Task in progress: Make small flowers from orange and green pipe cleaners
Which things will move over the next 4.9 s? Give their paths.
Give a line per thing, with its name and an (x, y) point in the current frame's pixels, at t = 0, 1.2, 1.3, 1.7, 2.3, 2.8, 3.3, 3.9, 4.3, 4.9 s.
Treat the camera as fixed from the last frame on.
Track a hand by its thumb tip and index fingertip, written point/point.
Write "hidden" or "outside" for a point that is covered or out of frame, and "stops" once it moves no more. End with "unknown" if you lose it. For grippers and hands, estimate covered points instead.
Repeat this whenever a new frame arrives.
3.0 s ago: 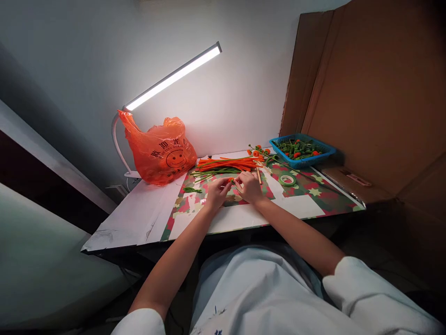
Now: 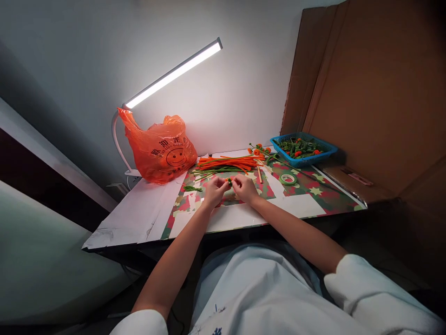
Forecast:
left hand: (232, 182)/(225, 185) (230, 182)/(227, 172) (229, 180)/(226, 172) (230, 181)/(226, 175) (232, 186)/(231, 182) (229, 184)/(228, 182) (227, 183)/(224, 177) (232, 188)/(232, 176) (233, 189)/(229, 175) (233, 188)/(233, 184)
right hand: (233, 181)/(235, 187) (231, 180)/(232, 185) (238, 177)/(237, 176) (232, 180)/(232, 181) (230, 183)/(233, 188) (230, 188)/(234, 190) (231, 182)/(233, 182) (230, 184)/(231, 186) (230, 181)/(231, 183) (231, 188)/(233, 190)

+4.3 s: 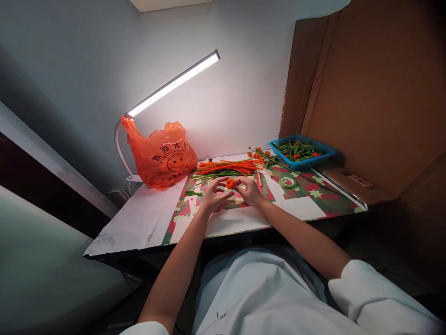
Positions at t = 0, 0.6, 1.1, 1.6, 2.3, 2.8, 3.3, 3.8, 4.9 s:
left hand: (233, 192)/(230, 179) (233, 192)/(233, 188) (230, 188)/(230, 184) (230, 188)/(229, 184) (223, 180)/(225, 184) (228, 183)/(228, 188) (221, 175)/(222, 181) unknown
right hand: (231, 185)/(232, 187) (232, 191)/(233, 194) (233, 191)/(234, 194) (233, 188)/(236, 192) (238, 176)/(232, 183) (229, 188)/(233, 194) (232, 188)/(237, 194) (231, 190)/(236, 196) (227, 196)/(229, 203)

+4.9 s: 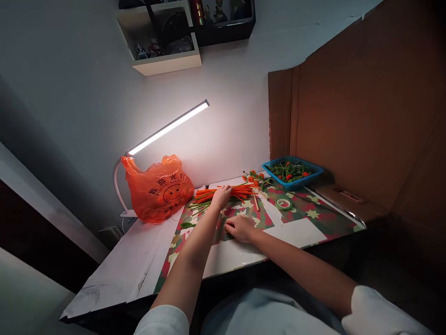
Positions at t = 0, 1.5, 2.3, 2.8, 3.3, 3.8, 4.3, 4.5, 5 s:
orange pipe cleaner: hidden (212, 183) (200, 197) (205, 222) (203, 229) stops
orange pipe cleaner: hidden (240, 184) (286, 138) (262, 207) (263, 213) stops
left hand: (228, 194)/(233, 190) (218, 176)/(221, 177) (211, 188)/(214, 188) (226, 199)/(228, 200) (228, 206)/(231, 206) (231, 209)/(231, 206) (230, 207)/(230, 208) stops
right hand: (226, 225)/(228, 233) (254, 187)/(254, 186) (283, 126)/(278, 118) (231, 198)/(233, 196) (229, 206)/(233, 197) (228, 208)/(230, 203) (228, 205)/(230, 205) (229, 203)/(229, 206) (231, 205)/(230, 209)

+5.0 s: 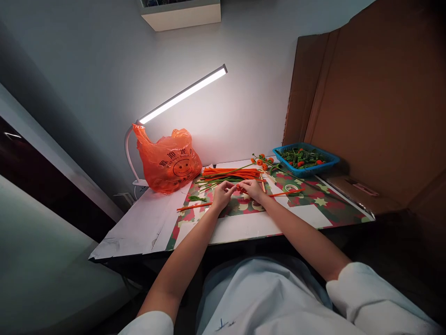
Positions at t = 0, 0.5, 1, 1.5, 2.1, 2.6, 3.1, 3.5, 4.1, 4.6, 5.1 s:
right hand: (238, 184)/(236, 188) (235, 187)/(236, 188) (234, 188)/(236, 190) (234, 186)/(236, 189) (235, 185)/(238, 187) (234, 188)/(237, 190) (238, 185)/(239, 188) (236, 193)/(238, 192) (239, 187)/(238, 190) (238, 188)/(239, 189) (235, 189)/(237, 188)

